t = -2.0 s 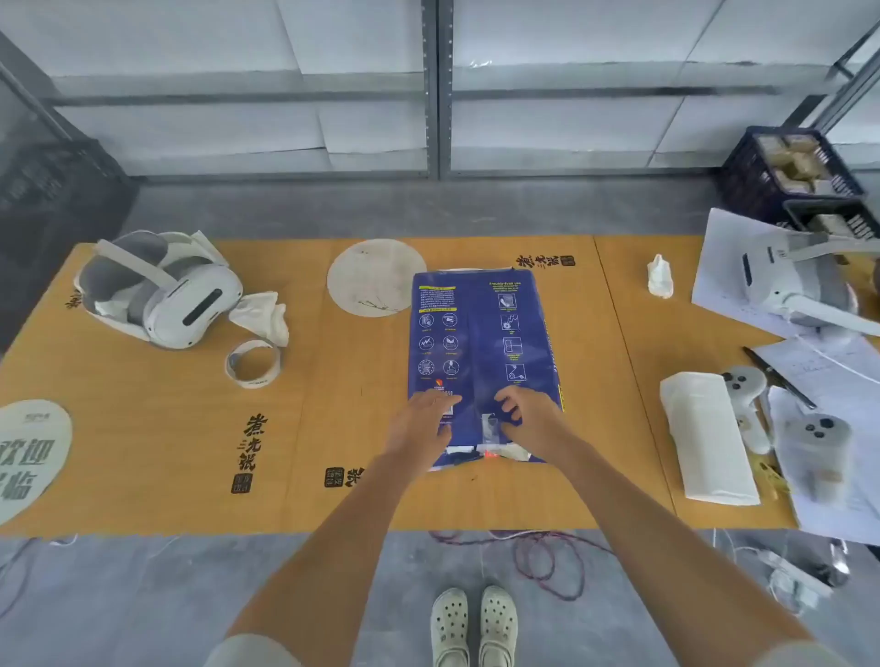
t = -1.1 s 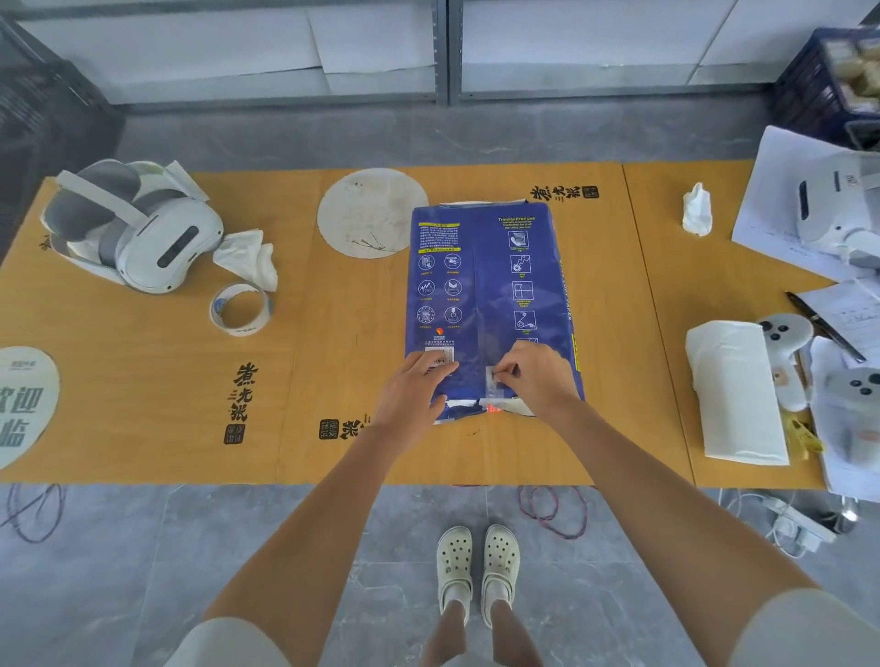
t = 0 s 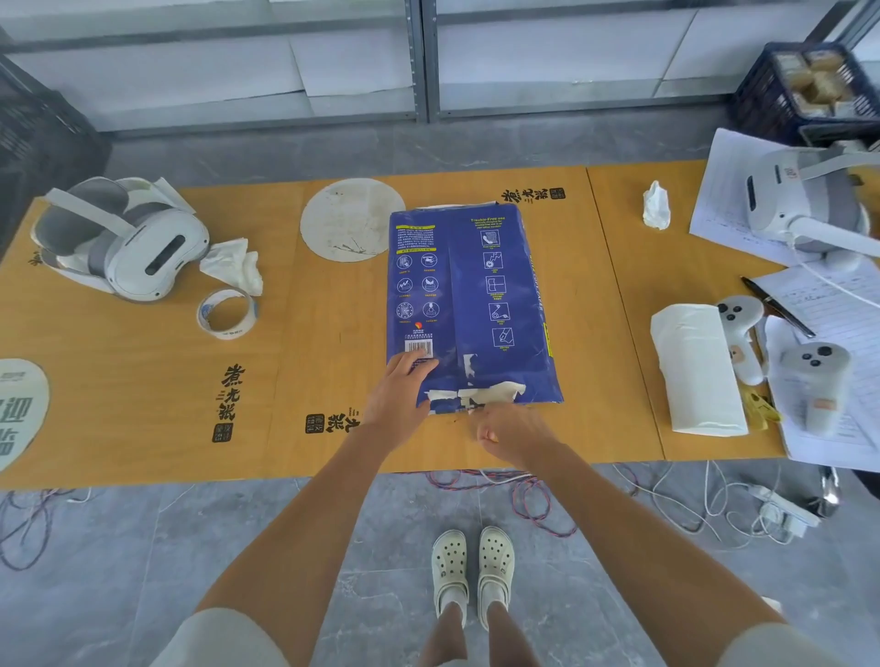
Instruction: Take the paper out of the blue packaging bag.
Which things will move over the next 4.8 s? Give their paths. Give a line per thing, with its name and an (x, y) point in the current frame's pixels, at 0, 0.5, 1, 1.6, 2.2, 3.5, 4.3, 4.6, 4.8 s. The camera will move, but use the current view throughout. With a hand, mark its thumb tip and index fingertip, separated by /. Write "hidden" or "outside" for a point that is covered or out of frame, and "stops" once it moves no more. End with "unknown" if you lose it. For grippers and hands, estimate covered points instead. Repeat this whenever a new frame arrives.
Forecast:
blue paper packaging bag: (469, 303) (466, 304) (462, 303) (462, 285) (461, 280) (464, 269) stops
left hand: (428, 392)/(434, 353) (430, 408)/(433, 358) (424, 402)/(430, 358) (391, 378)/(412, 377) (375, 369)/(366, 374) (390, 377)/(399, 381) (400, 376)/(397, 376) stops
right hand: (481, 427)/(483, 436) (522, 432)/(509, 399) (521, 399)/(516, 353) (553, 379)/(536, 362) (571, 352)/(566, 368) (542, 364)/(545, 380) (540, 364)/(542, 371) (539, 366)/(550, 370) (542, 372)/(558, 371)

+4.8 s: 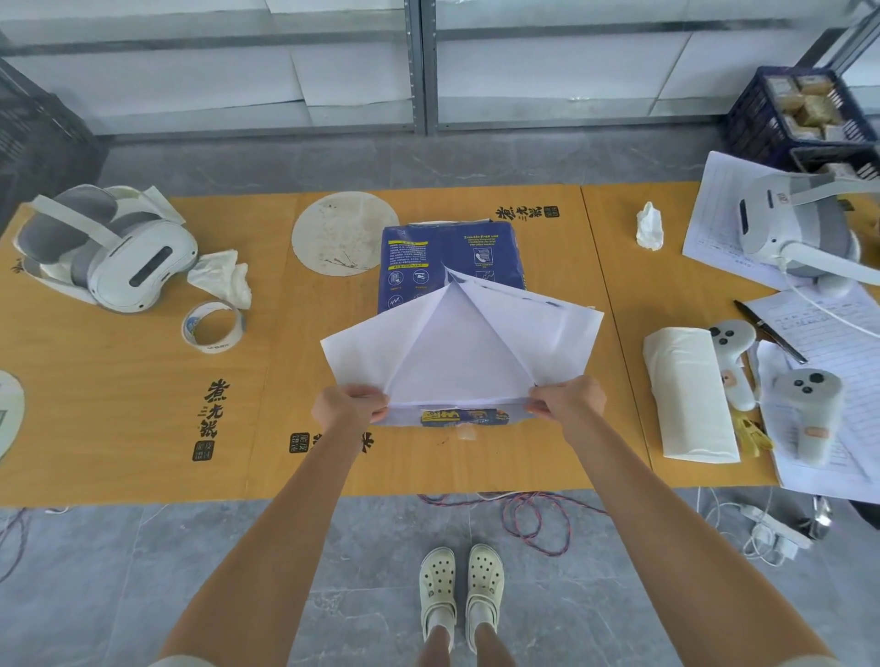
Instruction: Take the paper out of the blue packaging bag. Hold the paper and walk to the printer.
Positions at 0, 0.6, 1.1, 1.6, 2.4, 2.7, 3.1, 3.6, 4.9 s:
stack of white paper: (459, 355) (463, 409) (457, 413) (463, 412) (470, 490) (489, 609) outside outside hidden
left hand: (386, 401)/(378, 395) (389, 493)/(383, 479) (398, 454)/(399, 444) (400, 435)/(391, 423) (392, 516)/(384, 500) (389, 629)/(382, 609) outside outside unknown
right hand: (533, 394)/(549, 393) (543, 485)/(548, 491) (524, 445)/(532, 415) (528, 422)/(533, 410) (546, 510)/(548, 494) (577, 621)/(575, 594) outside outside unknown

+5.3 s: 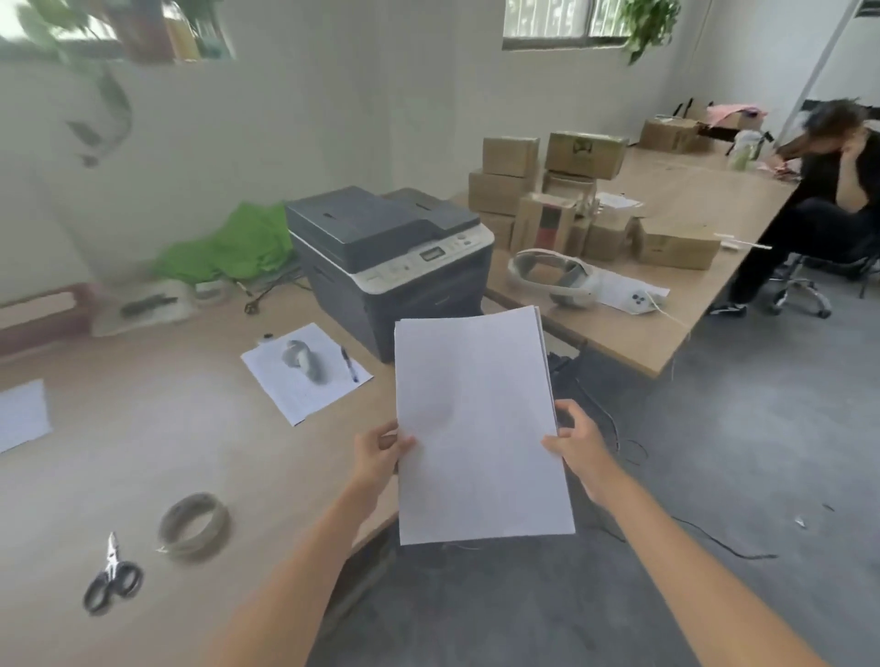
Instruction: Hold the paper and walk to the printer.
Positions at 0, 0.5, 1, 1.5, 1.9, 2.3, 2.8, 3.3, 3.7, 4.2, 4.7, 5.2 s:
stack of white paper: (478, 425) (360, 380) (340, 357) (366, 363) (361, 367) (358, 360) (355, 366) (351, 334) (348, 327) (349, 350) (348, 349) (374, 313)
left hand: (412, 440)/(414, 425) (304, 413)/(302, 402) (292, 379)/(297, 367) (327, 349)/(328, 349) (299, 379)/(290, 366) (304, 385)/(304, 375) (298, 398)/(299, 395) (302, 324)/(313, 315) (312, 340)/(306, 331) (324, 382)/(321, 364) (324, 380)/(326, 364) (342, 346)/(349, 334)
right hand: (544, 443)/(541, 412) (415, 377)/(407, 356) (401, 358)/(396, 350) (394, 328)/(388, 320) (397, 335)/(389, 325) (400, 339)/(393, 331) (404, 339)/(396, 330) (364, 319)/(386, 319) (376, 313)/(371, 311) (389, 344)/(375, 324) (385, 337)/(370, 321) (416, 298)/(406, 297)

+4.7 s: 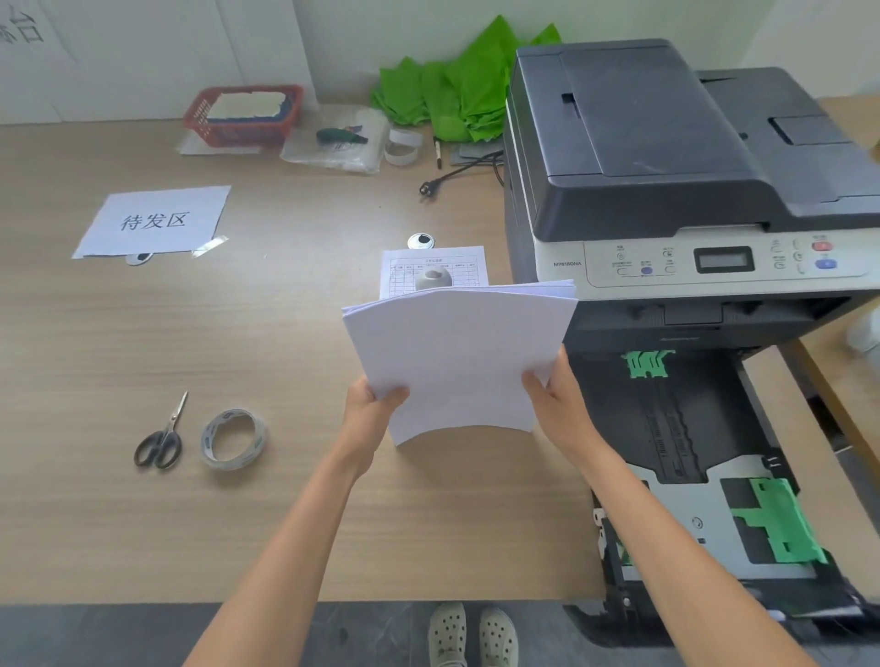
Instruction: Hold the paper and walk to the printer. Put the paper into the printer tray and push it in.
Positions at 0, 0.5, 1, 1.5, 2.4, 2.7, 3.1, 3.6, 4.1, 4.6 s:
stack of white paper: (462, 362) (532, 350) (866, 407) outside (733, 462) (721, 460) (720, 462) (720, 468) (735, 476) (735, 476)
left hand: (405, 390)/(416, 373) (442, 372)/(459, 363) (685, 413)/(715, 402) (706, 476)/(710, 463) (634, 445)/(624, 436) (629, 448)/(604, 438) (622, 452)/(603, 437) (615, 462)/(605, 444) (616, 497)/(607, 473) (628, 518)/(632, 526)
right hand: (528, 374)/(519, 337) (616, 358)/(600, 343) outside outside (773, 446)/(760, 430) (758, 446)/(749, 432) (764, 447)/(750, 435) (772, 448)/(754, 428) (815, 481)/(801, 469) (788, 522)/(798, 530)

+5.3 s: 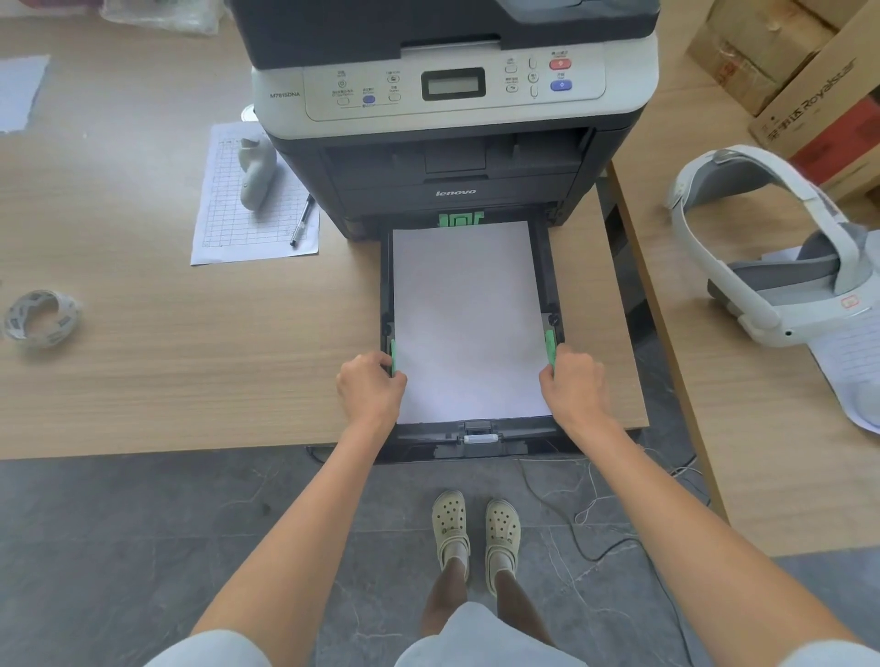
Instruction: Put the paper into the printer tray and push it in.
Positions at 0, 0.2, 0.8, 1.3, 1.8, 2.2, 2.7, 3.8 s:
black printer paper tray: (476, 432) (476, 432) (476, 432) (473, 370) (472, 357) (469, 323) (468, 293) (452, 227)
left hand: (392, 374)/(391, 365) (392, 374)/(388, 361) (288, 436)/(310, 414) (375, 470)/(327, 429) (372, 467)/(324, 433) (370, 427)/(326, 397) (376, 366)/(323, 343) (388, 220)/(332, 201)
right hand: (550, 361)/(558, 364) (548, 364)/(560, 370) (659, 419)/(637, 414) (570, 460)/(602, 447) (572, 458)/(597, 438) (567, 414)/(591, 403) (556, 357)/(583, 341) (515, 203)/(565, 180)

